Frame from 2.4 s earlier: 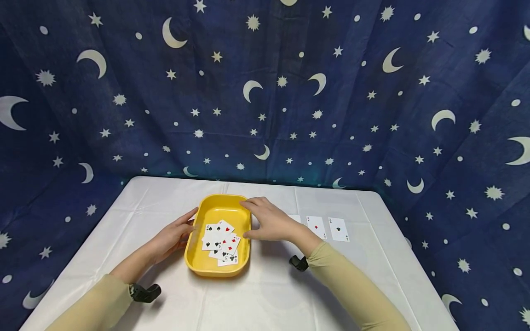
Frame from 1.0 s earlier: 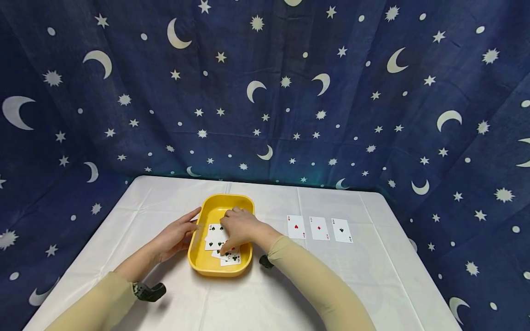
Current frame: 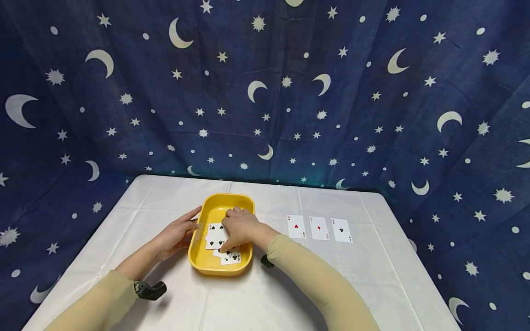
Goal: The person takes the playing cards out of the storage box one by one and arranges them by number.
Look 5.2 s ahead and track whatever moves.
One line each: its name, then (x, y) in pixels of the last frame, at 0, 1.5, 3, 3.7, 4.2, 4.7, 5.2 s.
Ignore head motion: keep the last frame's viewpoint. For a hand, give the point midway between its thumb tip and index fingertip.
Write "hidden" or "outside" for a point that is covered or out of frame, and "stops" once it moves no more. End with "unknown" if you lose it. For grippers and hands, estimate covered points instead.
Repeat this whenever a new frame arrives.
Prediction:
four of spades card: (216, 236) (253, 220) (299, 258) stops
right hand: (224, 242) (260, 221) (306, 261) (307, 261) (307, 261) (307, 258) (300, 238)

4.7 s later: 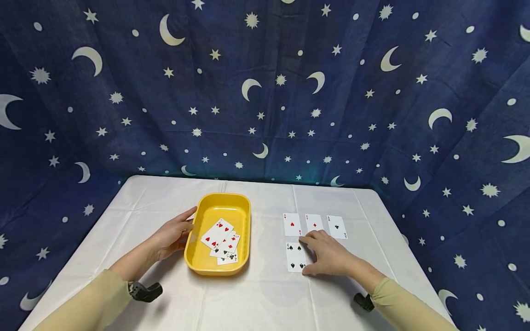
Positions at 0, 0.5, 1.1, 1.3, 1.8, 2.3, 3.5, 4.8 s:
four of hearts card: (218, 234) (218, 234) (218, 234) (218, 234) (218, 234) (215, 233) (216, 234) (242, 220)
right hand: (303, 256) (296, 236) (253, 227) (239, 230) (221, 236) (219, 240) (223, 240) (247, 222)

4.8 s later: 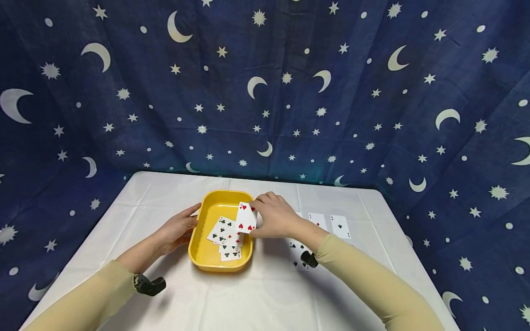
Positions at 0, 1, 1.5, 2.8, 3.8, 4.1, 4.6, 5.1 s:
four of hearts card: (246, 218) (310, 234) (323, 247) (328, 256) stops
right hand: (251, 220) (314, 235) (327, 248) (331, 258) (295, 228) (271, 221) (233, 223) (226, 235)

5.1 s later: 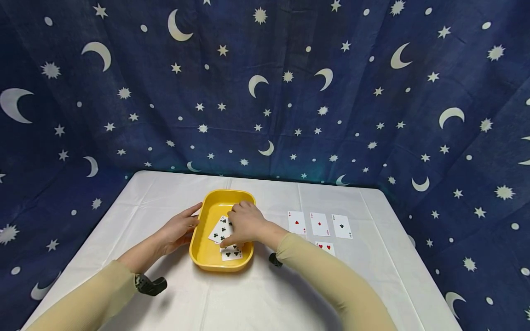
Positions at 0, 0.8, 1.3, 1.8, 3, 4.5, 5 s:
five of clubs card: (222, 231) (221, 230) (222, 230) (222, 225) (284, 233) (306, 294) (306, 295)
right hand: (227, 234) (228, 237) (228, 235) (227, 229) (290, 234) (311, 296) (312, 298)

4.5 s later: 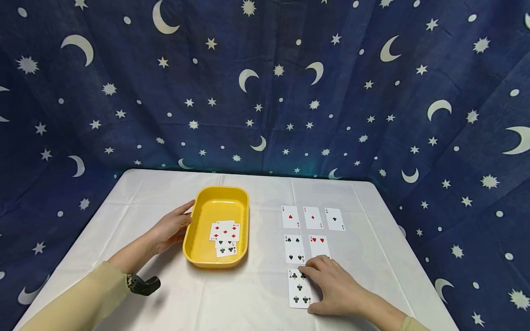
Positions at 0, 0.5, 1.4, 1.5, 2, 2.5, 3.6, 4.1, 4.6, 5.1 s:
right hand: (306, 289) (306, 292) (291, 259) (285, 250) (252, 224) (229, 219) (220, 237) (220, 231) stops

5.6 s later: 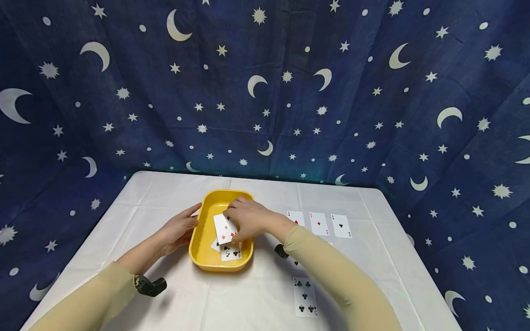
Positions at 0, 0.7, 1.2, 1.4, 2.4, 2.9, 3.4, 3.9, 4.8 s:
five of diamonds card: (226, 228) (255, 223) (294, 239) (304, 246) (334, 292) (335, 295) stops
right hand: (228, 230) (257, 223) (298, 240) (308, 247) (338, 293) (339, 298) (338, 300) (335, 282) (258, 230)

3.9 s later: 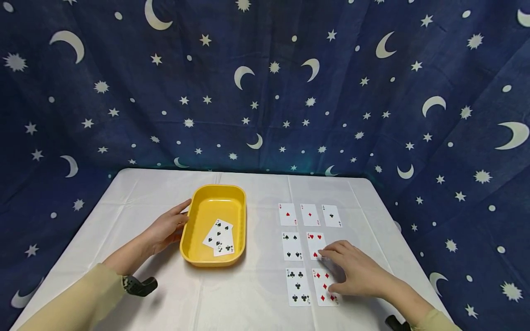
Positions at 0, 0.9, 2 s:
right hand: (326, 273) (249, 224) (221, 241)

